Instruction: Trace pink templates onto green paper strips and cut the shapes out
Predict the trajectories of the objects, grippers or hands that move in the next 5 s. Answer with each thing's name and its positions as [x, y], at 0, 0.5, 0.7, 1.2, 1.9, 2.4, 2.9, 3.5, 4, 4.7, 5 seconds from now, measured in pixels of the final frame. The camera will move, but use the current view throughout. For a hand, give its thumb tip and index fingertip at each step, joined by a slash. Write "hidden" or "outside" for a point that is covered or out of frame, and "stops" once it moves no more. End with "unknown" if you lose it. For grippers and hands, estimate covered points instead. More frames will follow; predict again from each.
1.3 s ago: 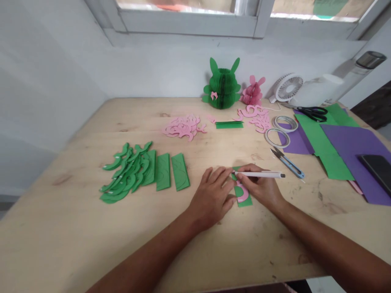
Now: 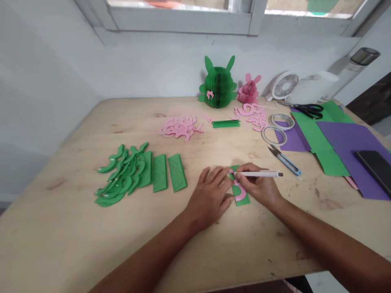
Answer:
white pen: [258, 173] [259, 174] [259, 174] [260, 174] [261, 175] [261, 175] [261, 174] [260, 175] [266, 173] [260, 181] [260, 181]

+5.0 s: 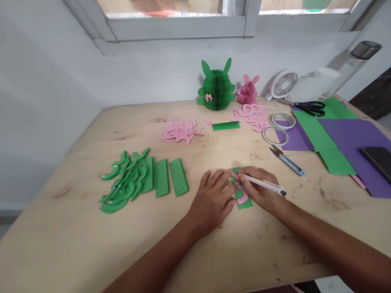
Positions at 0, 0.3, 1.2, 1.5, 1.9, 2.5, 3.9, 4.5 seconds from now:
white pen: [262, 183] [262, 183] [261, 174] [260, 174] [259, 174] [260, 174] [263, 173] [263, 172]

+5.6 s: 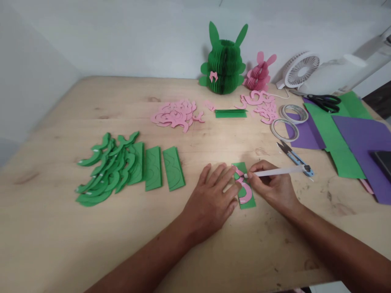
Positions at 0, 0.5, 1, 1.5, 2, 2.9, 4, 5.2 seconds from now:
white pen: [275, 172] [276, 171] [275, 172] [275, 172] [275, 172] [275, 172] [271, 182] [269, 181]

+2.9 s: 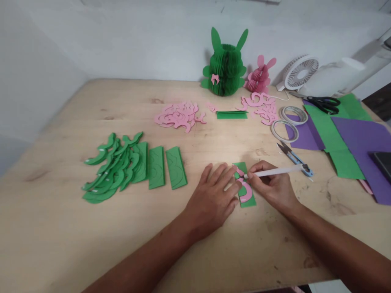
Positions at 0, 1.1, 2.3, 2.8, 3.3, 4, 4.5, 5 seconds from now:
white pen: [274, 171] [270, 181] [269, 181] [271, 183] [274, 190] [266, 225] [262, 226] [262, 226]
right hand: [249, 174]/[251, 178] [249, 175]/[244, 172] [248, 176]/[244, 173] [251, 175]/[245, 172] [253, 177]/[245, 170] [252, 202]/[246, 197] stops

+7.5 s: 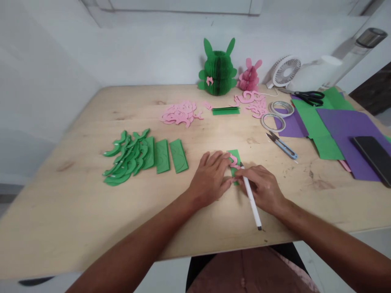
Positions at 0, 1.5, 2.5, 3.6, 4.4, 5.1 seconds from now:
white pen: [251, 198] [270, 186] [275, 183] [261, 173] stops
right hand: [241, 180]/[234, 175] [247, 172]/[240, 168] [250, 169]/[242, 166] [241, 170]/[243, 172] stops

